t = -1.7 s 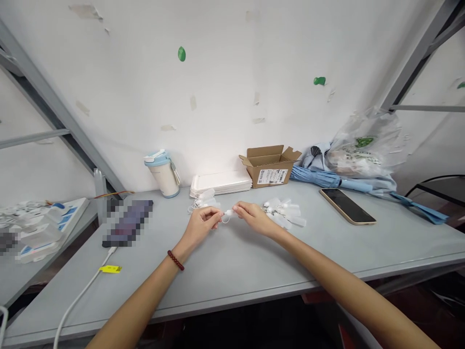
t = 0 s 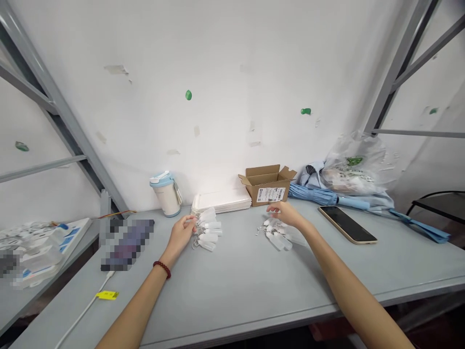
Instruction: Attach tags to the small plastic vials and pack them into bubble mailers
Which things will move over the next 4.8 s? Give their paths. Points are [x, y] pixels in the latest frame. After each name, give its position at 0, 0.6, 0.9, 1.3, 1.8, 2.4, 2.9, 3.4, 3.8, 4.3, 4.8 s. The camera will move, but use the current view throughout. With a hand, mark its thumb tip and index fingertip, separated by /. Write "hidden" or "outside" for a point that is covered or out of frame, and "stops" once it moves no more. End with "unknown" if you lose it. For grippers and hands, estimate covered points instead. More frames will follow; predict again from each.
small translucent plastic vial with key ring: hidden hidden [266, 221] [257, 214] [241, 221] [242, 220] [239, 223] stops
left hand: [198, 218]/[197, 219] [207, 224]/[209, 219] [208, 223]/[210, 220] [218, 229]/[220, 225] [227, 235]/[227, 242] [225, 234]/[225, 235] stops
right hand: [272, 214]/[268, 213] [264, 223]/[261, 219] [262, 220]/[260, 220] [255, 218]/[251, 214] [238, 224]/[237, 220] [239, 222]/[238, 219] [238, 225]/[237, 222] stops

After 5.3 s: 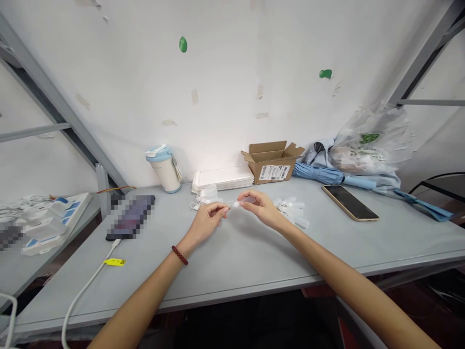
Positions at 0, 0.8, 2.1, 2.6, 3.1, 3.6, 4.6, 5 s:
small translucent plastic vial with key ring: [241, 203] [238, 207] [234, 210] [234, 204] [232, 210] [205, 194] stops
left hand: [230, 208]/[230, 213] [231, 211]/[230, 218] [227, 210]/[225, 217] [226, 207]/[225, 210] [227, 212]/[224, 217] [194, 193]/[194, 195] [196, 194]/[197, 195] [198, 194]/[200, 194]
right hand: [240, 203]/[239, 203] [238, 209]/[236, 208] [235, 210]/[233, 210] [235, 206]/[231, 205] [235, 212]/[232, 211] [248, 197]/[245, 197] [272, 216]/[283, 220] [272, 220]/[284, 222]

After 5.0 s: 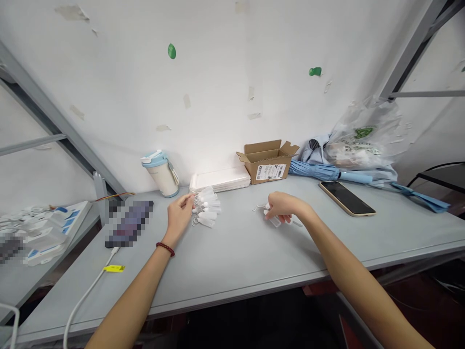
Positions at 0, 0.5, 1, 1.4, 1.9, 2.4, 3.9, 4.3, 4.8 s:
small translucent plastic vial with key ring: [273, 218] [248, 215] [242, 216] [239, 212] [235, 215] [235, 215] [234, 221] [235, 221] [231, 217]
left hand: [195, 197]/[197, 196] [220, 206]/[222, 203] [227, 212]/[228, 218] [226, 208]/[224, 217] [224, 207]/[223, 217] [226, 208]/[224, 218] [230, 215]/[226, 226] [230, 216]/[226, 227] [222, 205]/[225, 217]
right hand: [270, 219]/[281, 221] [244, 216]/[252, 218] [242, 221]/[245, 221] [239, 217]/[244, 219] [236, 219]/[239, 221] [235, 219]/[238, 222] [234, 223]/[244, 227] [234, 223]/[244, 228] [231, 220]/[238, 226]

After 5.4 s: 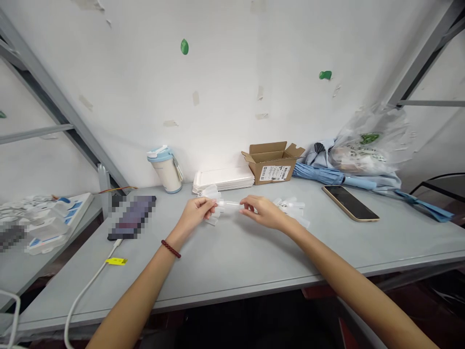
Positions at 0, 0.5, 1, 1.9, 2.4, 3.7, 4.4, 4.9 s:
small translucent plastic vial with key ring: [230, 206] [213, 205] [214, 209] hidden hidden hidden hidden hidden
small translucent plastic vial with key ring: hidden hidden hidden [265, 201] [255, 201] [237, 214] [237, 216] [238, 219]
left hand: [219, 199]/[216, 210] [205, 202]/[200, 211] [198, 197]/[197, 207] [212, 198]/[210, 210] [215, 201]/[212, 215] [231, 215]/[234, 217] [231, 216]/[235, 219] [231, 220]/[235, 226]
right hand: [241, 211]/[240, 208] [263, 197]/[259, 196] [275, 205]/[266, 202] [265, 203]/[261, 202] [253, 203]/[249, 201] [238, 213]/[236, 220] [237, 215]/[237, 223] [237, 221]/[233, 220]

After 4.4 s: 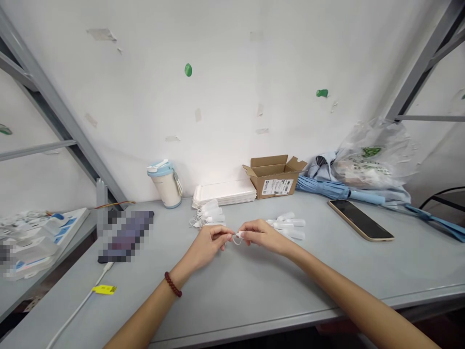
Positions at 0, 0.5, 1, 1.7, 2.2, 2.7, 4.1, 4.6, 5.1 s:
small translucent plastic vial with key ring: [240, 236] [240, 239] [238, 233] [240, 233] [235, 224] [237, 230] [214, 219] [214, 220] [216, 222]
left hand: [233, 235]/[237, 238] [233, 240]/[237, 247] [233, 232]/[229, 246] [233, 233]/[230, 243] [223, 224]/[220, 234] [223, 230]/[222, 240] [202, 214]/[197, 224] [202, 214]/[198, 225] [199, 209]/[199, 220]
right hand: [239, 234]/[239, 243] [239, 241]/[235, 240] [237, 236]/[236, 235] [237, 236]/[236, 230] [244, 224]/[243, 224] [247, 230]/[245, 230] [258, 219]/[259, 220] [270, 221]/[270, 219] [271, 224]/[268, 226]

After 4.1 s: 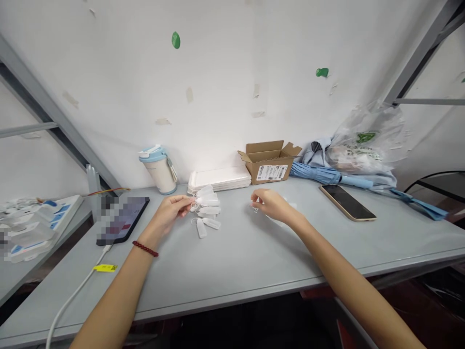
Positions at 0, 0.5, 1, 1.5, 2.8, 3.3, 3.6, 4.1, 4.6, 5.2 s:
small translucent plastic vial with key ring: hidden hidden [263, 207] [260, 197] [236, 215] [235, 211] [234, 212] [234, 213] [234, 213] [232, 219]
left hand: [196, 198]/[192, 208] [197, 198]/[194, 209] [193, 194]/[193, 205] [200, 195]/[200, 207] [222, 213]/[216, 225] [223, 212]/[220, 225] [224, 212]/[220, 225] [224, 212]/[220, 226] [225, 212]/[220, 226] [229, 218]/[224, 229]
right hand: [252, 203]/[253, 204] [263, 205]/[263, 203] [264, 208]/[261, 210] [258, 191]/[257, 193] [233, 215]/[237, 216] [235, 208]/[235, 215] [234, 210]/[234, 215] [234, 209]/[234, 216] [233, 211]/[234, 217] [231, 218]/[232, 222]

